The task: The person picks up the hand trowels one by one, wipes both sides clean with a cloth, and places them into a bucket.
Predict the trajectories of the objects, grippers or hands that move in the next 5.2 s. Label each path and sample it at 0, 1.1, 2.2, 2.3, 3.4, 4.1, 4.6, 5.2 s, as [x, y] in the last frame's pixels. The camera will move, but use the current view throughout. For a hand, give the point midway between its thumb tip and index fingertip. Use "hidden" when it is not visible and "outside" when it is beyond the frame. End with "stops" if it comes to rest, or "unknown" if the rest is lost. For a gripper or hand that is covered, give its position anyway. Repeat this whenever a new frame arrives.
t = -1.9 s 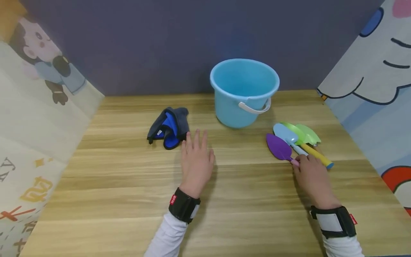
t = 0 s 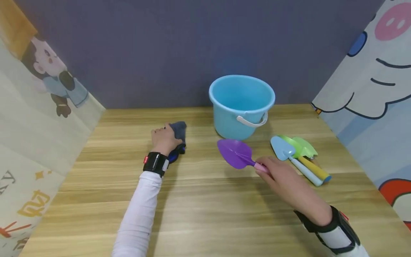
dark gray and blue cloth: [175, 138] [167, 116] [214, 121] [213, 121] [196, 112] [178, 107] [164, 102] [197, 113]
purple trowel with pink handle: [250, 163] [220, 128] [224, 131] [224, 131] [218, 132] [217, 132] [218, 126] [220, 128]
left hand: [175, 132] [162, 108] [221, 118] [221, 117] [199, 106] [177, 98] [160, 92] [194, 103]
right hand: [258, 168] [226, 136] [226, 135] [226, 135] [223, 139] [223, 138] [228, 135] [227, 136]

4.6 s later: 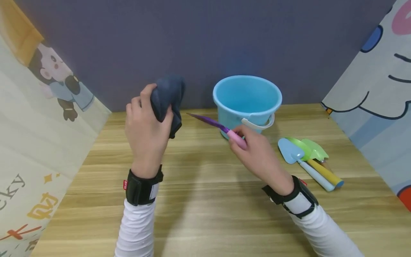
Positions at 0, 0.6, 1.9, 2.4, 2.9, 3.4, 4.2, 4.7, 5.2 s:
dark gray and blue cloth: [166, 106] [199, 116] [214, 121] [192, 117] [177, 114] [184, 110] [222, 120] [218, 120] [212, 118]
purple trowel with pink handle: [222, 128] [224, 131] [224, 133] [221, 133] [223, 130] [231, 120] [231, 130] [226, 131] [222, 129]
left hand: [162, 95] [197, 106] [214, 120] [193, 111] [177, 106] [183, 103] [226, 120] [220, 117] [213, 114]

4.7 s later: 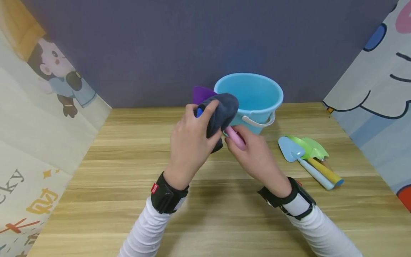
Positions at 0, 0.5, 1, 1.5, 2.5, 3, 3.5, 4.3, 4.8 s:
dark gray and blue cloth: [219, 117] [213, 116] [204, 112] [192, 108] [169, 103] [178, 104] [200, 111] [210, 122] [198, 119]
purple trowel with pink handle: [227, 128] [223, 126] [220, 127] [219, 128] [222, 127] [225, 125] [223, 127] [222, 133] [215, 133]
left hand: [221, 114] [214, 112] [203, 106] [190, 100] [166, 94] [176, 95] [200, 105] [211, 114] [199, 108]

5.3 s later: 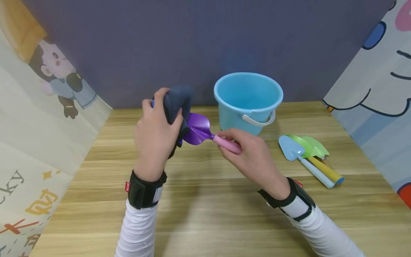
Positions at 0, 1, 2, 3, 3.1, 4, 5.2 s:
dark gray and blue cloth: [176, 112] [168, 109] [190, 117] stops
purple trowel with pink handle: [211, 136] [226, 116] [233, 100] [243, 106] [256, 106] stops
light blue trowel: [301, 159] [301, 159] [301, 159] [301, 159] [301, 159] [299, 160] [290, 153]
left hand: [175, 99] [167, 95] [190, 104] stops
right hand: [220, 143] [244, 125] [239, 98] [256, 101] [265, 107] [304, 163] [297, 158]

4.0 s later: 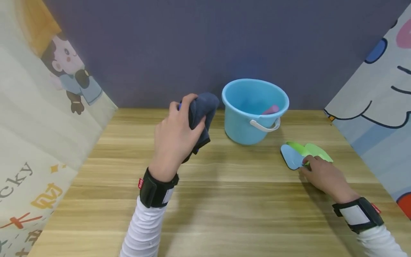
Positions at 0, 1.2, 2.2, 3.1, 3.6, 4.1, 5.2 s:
dark gray and blue cloth: [200, 117] [201, 119] [207, 117] [214, 121] [222, 122] [224, 120] [214, 116]
light blue trowel: [302, 166] [295, 159] [248, 127] [225, 130] [233, 132] [233, 130] [224, 127]
left hand: [202, 107] [203, 108] [208, 107] [218, 113] [224, 116] [224, 115] [212, 108]
right hand: [307, 169] [301, 164] [251, 134] [223, 132] [228, 131] [230, 133] [228, 138]

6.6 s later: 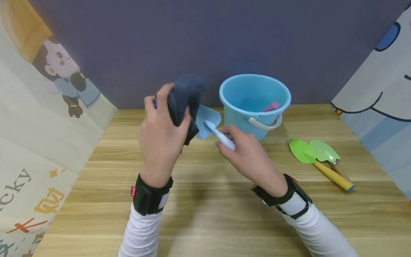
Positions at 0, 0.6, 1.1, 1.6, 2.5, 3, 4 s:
dark gray and blue cloth: [184, 105] [170, 103] [189, 109] [220, 123] [216, 119] [210, 116] [192, 107]
light blue trowel: [213, 128] [213, 128] [220, 125] [233, 136] [226, 132] [221, 129] [216, 126]
left hand: [180, 97] [166, 92] [189, 98] [221, 114] [214, 110] [208, 107] [187, 97]
right hand: [221, 141] [221, 138] [225, 133] [226, 129] [224, 131] [223, 134] [221, 135]

